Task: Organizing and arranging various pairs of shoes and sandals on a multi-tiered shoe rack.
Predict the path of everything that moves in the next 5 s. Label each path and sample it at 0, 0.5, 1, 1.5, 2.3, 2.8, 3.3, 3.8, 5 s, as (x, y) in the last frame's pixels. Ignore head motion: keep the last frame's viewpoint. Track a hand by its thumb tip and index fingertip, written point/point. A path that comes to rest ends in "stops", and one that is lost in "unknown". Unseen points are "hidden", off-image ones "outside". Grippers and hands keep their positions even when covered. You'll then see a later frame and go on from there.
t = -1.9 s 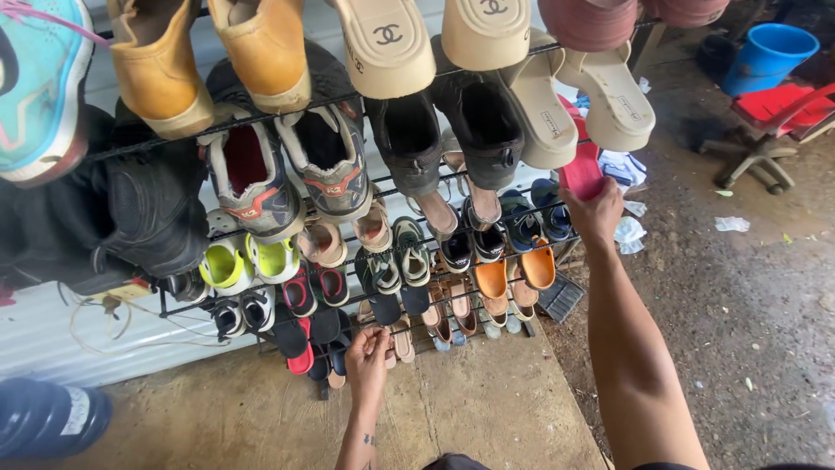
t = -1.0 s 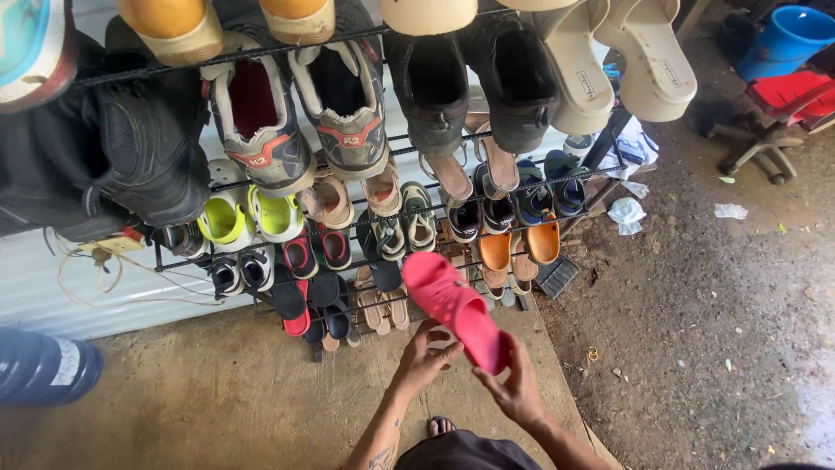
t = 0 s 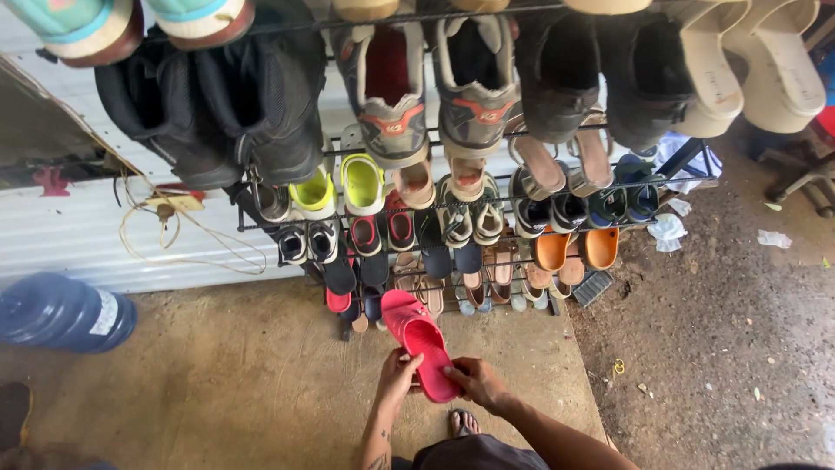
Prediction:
pink slide sandal: (421, 343) (407, 316) (376, 299) (371, 293) stops
beige platform slide: (705, 68) (705, 68) (705, 68) (705, 68) (705, 68) (705, 68) (705, 68) (705, 68) (729, 80)
left hand: (421, 353)/(414, 348) (368, 354)/(362, 349) (343, 363)/(338, 359) (318, 370)/(313, 367) (338, 354)/(340, 369) (337, 343)/(338, 337) (422, 330)/(427, 324) (454, 346)/(458, 342) (550, 363)/(541, 344)
right hand: (446, 368)/(444, 369) (418, 340)/(422, 349) (385, 308)/(386, 311) (379, 292)/(381, 295) (390, 322)/(392, 321) (434, 299)/(433, 292) (542, 289)/(534, 278) (607, 281)/(598, 267) (725, 105)/(762, 77)

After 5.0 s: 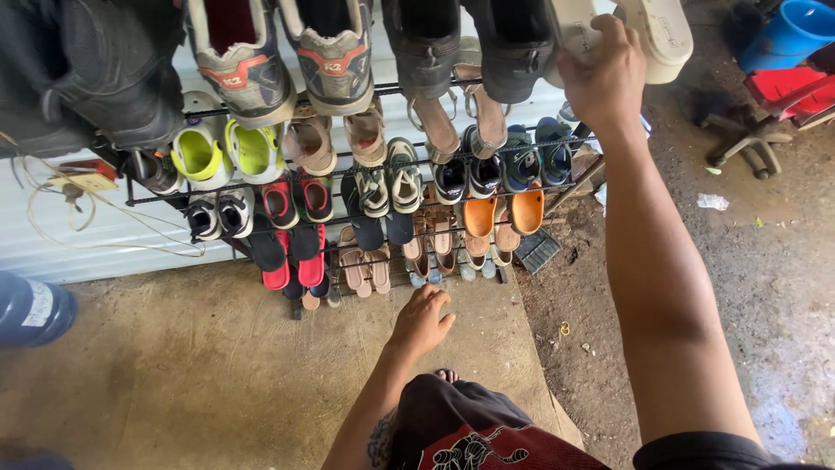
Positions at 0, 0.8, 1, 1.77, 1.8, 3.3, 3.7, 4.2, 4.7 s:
beige platform slide: (577, 33) (590, 28) (607, 65) (574, 118) (571, 114) (572, 93) stops
tan strappy heeled sandal: (436, 127) (436, 127) (436, 127) (436, 127) (436, 127) (436, 127) (433, 140) (426, 149) (419, 147)
tan strappy heeled sandal: (489, 120) (489, 120) (489, 120) (489, 120) (489, 120) (489, 120) (485, 142) (487, 144) (481, 139)
left hand: (451, 318)/(444, 302) (456, 304)/(449, 291) (455, 286)/(448, 272) (433, 146)/(390, 96) (433, 144)/(389, 95) (431, 160)/(403, 115) (457, 172)/(424, 132) (442, 171)/(415, 134) (435, 172)/(409, 134)
right hand: (570, 58)/(598, 27) (567, 86)/(625, 42) (580, 152)/(638, 109) (551, 175)/(588, 147) (549, 168)/(586, 140) (488, 156)/(517, 119) (477, 161)/(487, 127) stops

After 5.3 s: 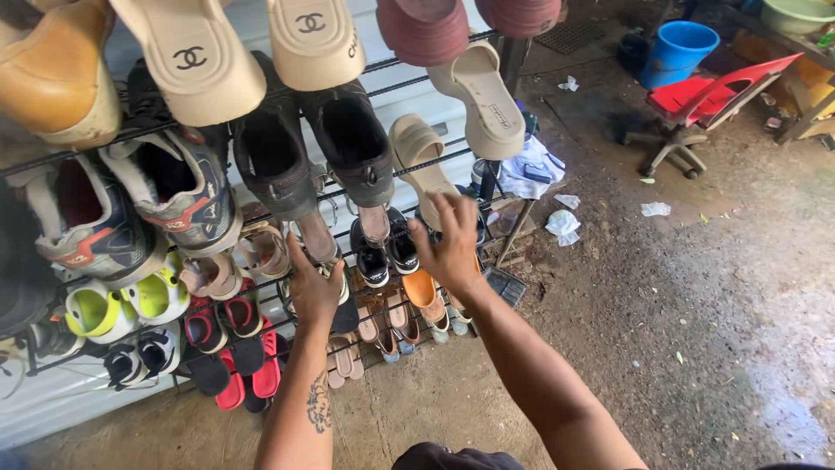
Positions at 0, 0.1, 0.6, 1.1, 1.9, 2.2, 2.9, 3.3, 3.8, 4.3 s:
beige platform slide: (484, 102) (484, 102) (472, 100) (493, 139) (476, 168) (471, 161) (460, 161) stops
left hand: (342, 265)/(286, 235) (341, 264)/(287, 235) (335, 268)/(287, 240) (334, 267)/(285, 240) (337, 265)/(284, 238) (340, 265)/(287, 237) (361, 277)/(302, 264) (457, 258)/(419, 217) (445, 240)/(410, 199) (440, 241)/(407, 202)
right hand: (413, 221)/(431, 194) (436, 195)/(456, 170) (456, 145)/(501, 89) (498, 198)/(534, 164) (476, 214)/(491, 195) (465, 202)/(480, 182) (458, 200)/(476, 179) (459, 202)/(479, 177) (458, 211)/(485, 178) (458, 214)/(488, 178)

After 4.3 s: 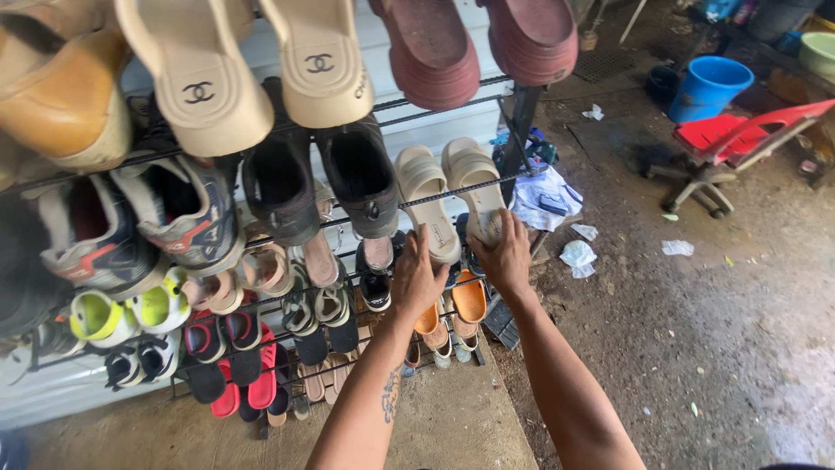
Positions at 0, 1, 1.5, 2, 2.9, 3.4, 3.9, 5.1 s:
beige platform slide: (428, 204) (419, 224) stops
teal sneaker with magenta insole: hidden outside outside outside outside (320, 339) (479, 194) (493, 125)
left hand: (447, 266)/(416, 223) outside outside outside outside outside (253, 327)/(195, 272) (291, 288)/(239, 232)
right hand: (469, 240)/(504, 206) (131, 347)/(130, 331) outside outside (19, 456)/outside (330, 468)/(365, 427) (484, 265)/(509, 229) (500, 178)/(534, 113)

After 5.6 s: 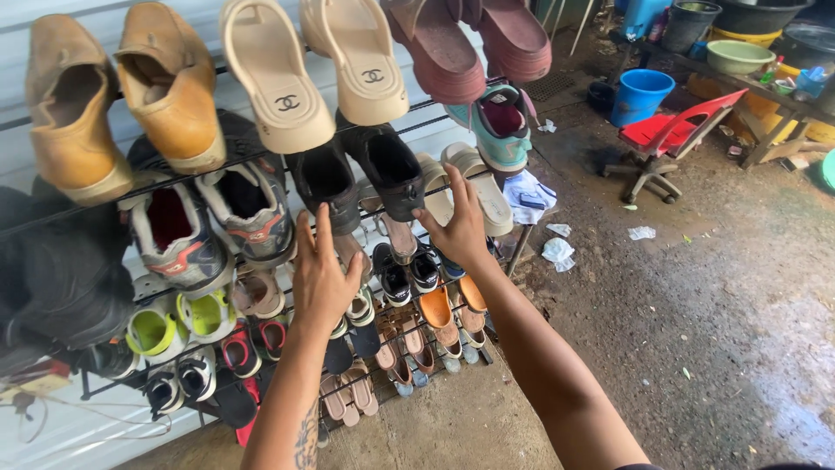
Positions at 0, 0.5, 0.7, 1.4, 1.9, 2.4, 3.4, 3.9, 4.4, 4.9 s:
teal sneaker with dark insole: outside outside outside outside outside outside (255, 287) (414, 287) (489, 242) (451, 149)
left hand: (359, 254)/(319, 205) (354, 240)/(326, 196) (356, 241)/(326, 196) (174, 263)/(133, 254) outside outside (327, 381)/(264, 386) (444, 383)/(423, 363) (533, 390)/(507, 330) (505, 374)/(481, 334)
right hand: (418, 211)/(448, 166) (391, 209)/(412, 172) (388, 206)/(410, 171) (370, 238)/(383, 216) (232, 293)/(242, 270) (213, 324)/(218, 304) (316, 395)/(323, 367) (435, 371)/(461, 340) (481, 306)/(534, 270) (450, 193)/(497, 156)

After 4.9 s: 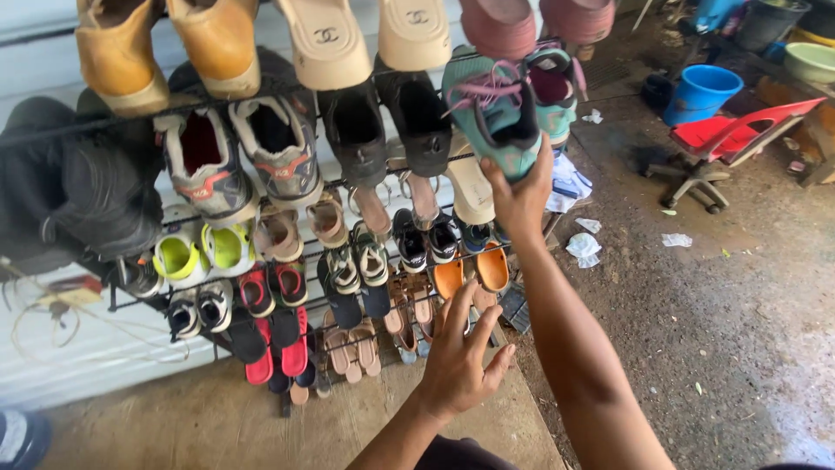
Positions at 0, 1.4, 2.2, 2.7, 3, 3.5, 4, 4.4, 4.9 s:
teal sneaker with dark insole: (493, 115) (497, 135) (491, 138) (483, 119) (478, 112) (480, 119) (480, 119) hidden hidden
left hand: (514, 347)/(495, 304) (312, 251)/(287, 221) (309, 247)/(288, 225) (309, 234)/(281, 218) (316, 230)/(290, 213) (247, 298)/(239, 296) (241, 382)/(237, 381) (198, 462)/(198, 455) outside/(206, 464)
right hand: (485, 161)/(540, 129) (484, 157)/(518, 121) (469, 156)/(517, 120) (470, 159)/(516, 116) (466, 162)/(513, 121) (479, 205)/(515, 176) (383, 332)/(386, 323) (326, 419)/(330, 410) (315, 466)/(331, 419)

